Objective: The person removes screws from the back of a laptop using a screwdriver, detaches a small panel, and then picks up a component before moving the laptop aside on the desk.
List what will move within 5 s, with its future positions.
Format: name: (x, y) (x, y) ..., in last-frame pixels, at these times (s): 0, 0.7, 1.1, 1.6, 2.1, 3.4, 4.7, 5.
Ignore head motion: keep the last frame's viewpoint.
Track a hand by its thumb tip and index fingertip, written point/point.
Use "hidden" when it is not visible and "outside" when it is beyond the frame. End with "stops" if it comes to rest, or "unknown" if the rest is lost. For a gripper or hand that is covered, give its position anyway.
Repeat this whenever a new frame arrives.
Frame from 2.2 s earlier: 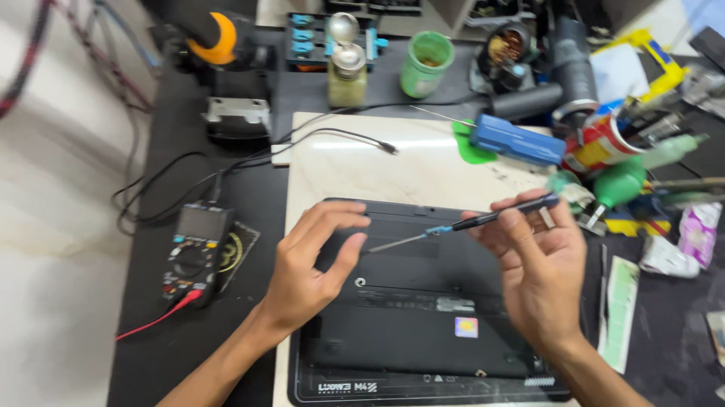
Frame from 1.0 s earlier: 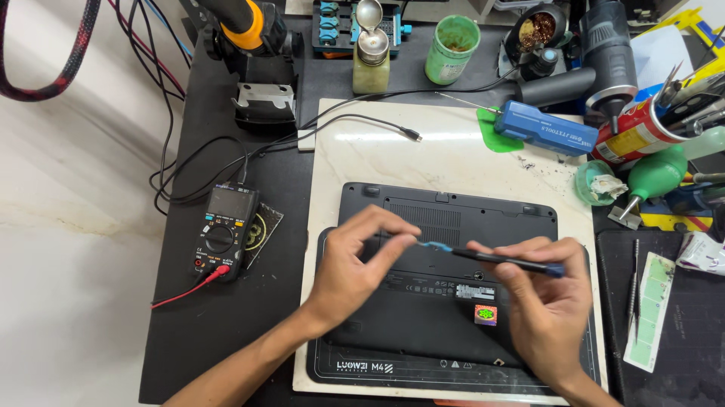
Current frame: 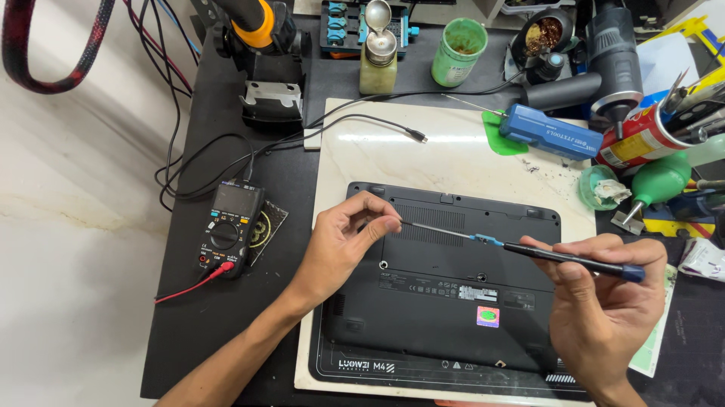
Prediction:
black and blue precision screwdriver: (512, 246) (432, 255) (409, 253) (399, 267) (401, 261) (395, 267) (454, 256) (448, 253)
left hand: (394, 223)/(399, 223) (350, 178)/(348, 193) (346, 178)/(351, 179) (347, 183)/(358, 182) (352, 184)/(364, 183) (355, 188)/(366, 185) (422, 262)/(422, 246) (417, 256)/(416, 245)
right hand: (571, 265)/(598, 265) (458, 260)/(493, 241) (426, 260)/(449, 242) (399, 276)/(425, 247) (403, 270)/(425, 248) (403, 284)/(423, 263) (484, 264)/(499, 255) (479, 264)/(496, 259)

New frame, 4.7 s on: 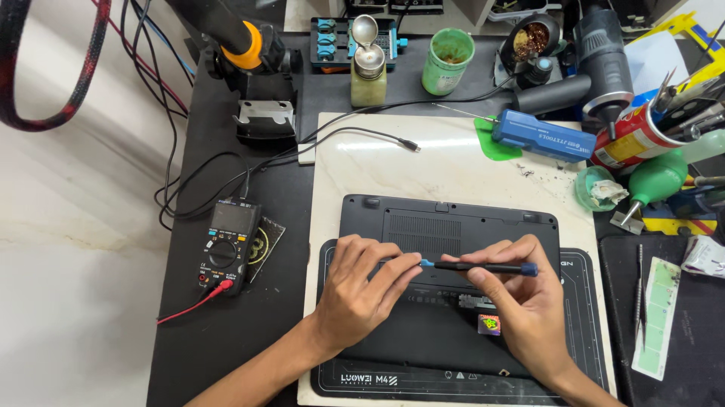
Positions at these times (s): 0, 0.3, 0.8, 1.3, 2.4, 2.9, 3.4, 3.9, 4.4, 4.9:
black and blue precision screwdriver: (446, 266) (441, 263) (514, 250) (503, 264) outside (668, 203) (642, 190) (641, 191) (626, 194) (578, 215)
left hand: (415, 273)/(413, 258) (410, 268)/(408, 257) (395, 252)/(393, 243) (398, 250)/(396, 241) (544, 281)/(573, 225) (535, 284)/(550, 241) (533, 286)/(545, 241) (534, 292)/(550, 241) (535, 278)/(535, 250) (537, 238)/(541, 214)
right hand: (476, 273)/(491, 263) (472, 272)/(489, 267) (557, 257)/(584, 249) (539, 273)/(573, 260) outside (676, 211)/outside (645, 199)/(719, 179) (671, 190)/outside (626, 200)/(695, 175) (611, 222)/(642, 198)

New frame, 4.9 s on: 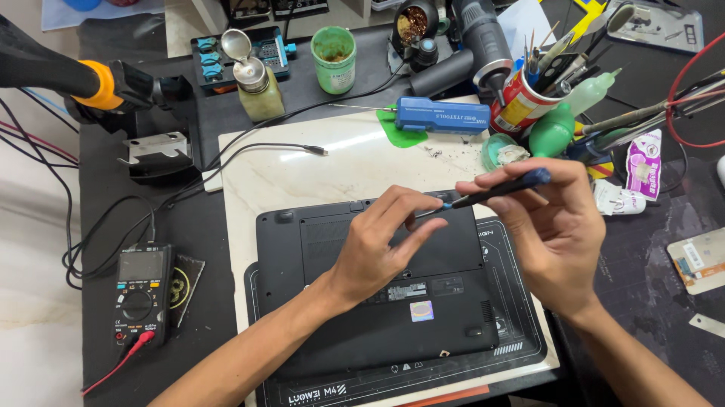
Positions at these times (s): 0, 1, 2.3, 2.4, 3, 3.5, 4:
black and blue precision screwdriver: (467, 200) (509, 174) (494, 221) (492, 222) (489, 212) (598, 247) (553, 221)
black laptop with holographic sticker: (374, 283) (374, 283) (374, 283) (374, 283) (375, 290) (381, 319) (377, 308)
left hand: (441, 229)/(437, 205) (413, 190)/(409, 190) (403, 216)/(396, 202) (398, 237)/(384, 184) (267, 242)/(269, 211) (202, 294)/(207, 258) (221, 270)/(225, 240)
right hand: (497, 201)/(515, 173) (567, 174)/(608, 162) (526, 235)/(522, 220) (524, 236)/(519, 229) (514, 232)/(496, 251) (593, 267)/(568, 278) (561, 238)/(538, 249)

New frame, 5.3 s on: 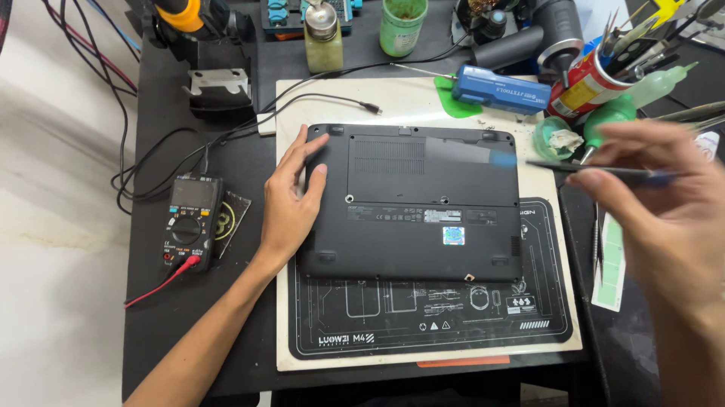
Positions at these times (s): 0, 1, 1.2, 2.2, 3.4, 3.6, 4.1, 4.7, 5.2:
black and blue precision screwdriver: (555, 166) (396, 291) (393, 303) (397, 293) (400, 304) (402, 306) (384, 286) (539, 208) (547, 201)
left hand: (323, 168)/(326, 138) (323, 175)/(326, 147) (323, 175)/(327, 148) (327, 172)/(333, 149) (334, 172)/(339, 149) (333, 172)/(338, 149) (333, 175)/(338, 151) (336, 173)/(341, 148) (337, 172)/(343, 147)
right hand: (587, 176)/(610, 133) (406, 296)/(427, 284) (392, 329)/(419, 307) (411, 311)/(424, 293) (400, 320)/(406, 308) (403, 310)/(392, 306) (404, 295)/(392, 294) (529, 193)/(530, 166) (529, 189)/(533, 162)

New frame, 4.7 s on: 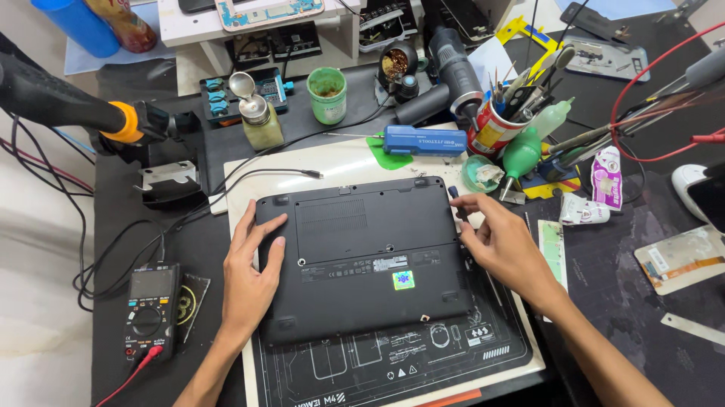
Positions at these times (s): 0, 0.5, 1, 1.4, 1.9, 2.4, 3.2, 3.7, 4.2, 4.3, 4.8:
left hand: (281, 240)/(283, 216) (282, 239)/(284, 215) (283, 240)/(283, 217) (283, 241)/(285, 216) (284, 241)/(284, 217) (284, 240)/(285, 215) (283, 238)/(285, 214) (280, 240)/(280, 214) (275, 241)/(256, 220) (278, 243)/(261, 225) (273, 252)/(257, 216)
right hand: (459, 227)/(455, 202) (459, 222)/(457, 197) (460, 221)/(458, 195) (459, 219)/(457, 195) (458, 219)/(455, 194) (458, 218)/(456, 194) (460, 216)/(456, 194) (459, 217)/(458, 197) (465, 216)/(463, 198) (467, 214)/(463, 198) (464, 225)/(482, 192)

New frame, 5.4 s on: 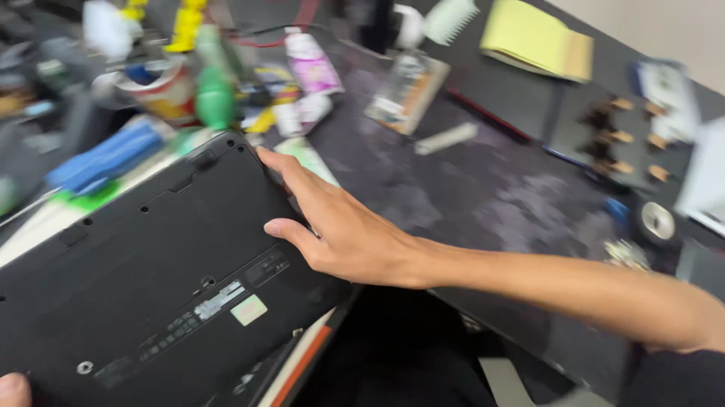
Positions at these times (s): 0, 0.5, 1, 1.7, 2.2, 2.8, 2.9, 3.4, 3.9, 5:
black laptop with holographic sticker: (153, 305) (463, 262) (679, 321) outside outside outside outside (713, 385) (512, 279) (434, 243)
left hand: (63, 372)/(8, 360) (326, 267)/(313, 213) (582, 271)/(567, 203) (715, 298)/(681, 225) (699, 315)/(655, 243) (651, 356)/(622, 310) (655, 353)/(621, 304) (656, 339)/(617, 288) (414, 234)/(409, 206) (404, 234)/(382, 189)
right hand: (270, 229)/(262, 150) (618, 231)/(640, 173) outside outside outside outside outside outside (645, 346)/(653, 309) (588, 298)/(620, 257)

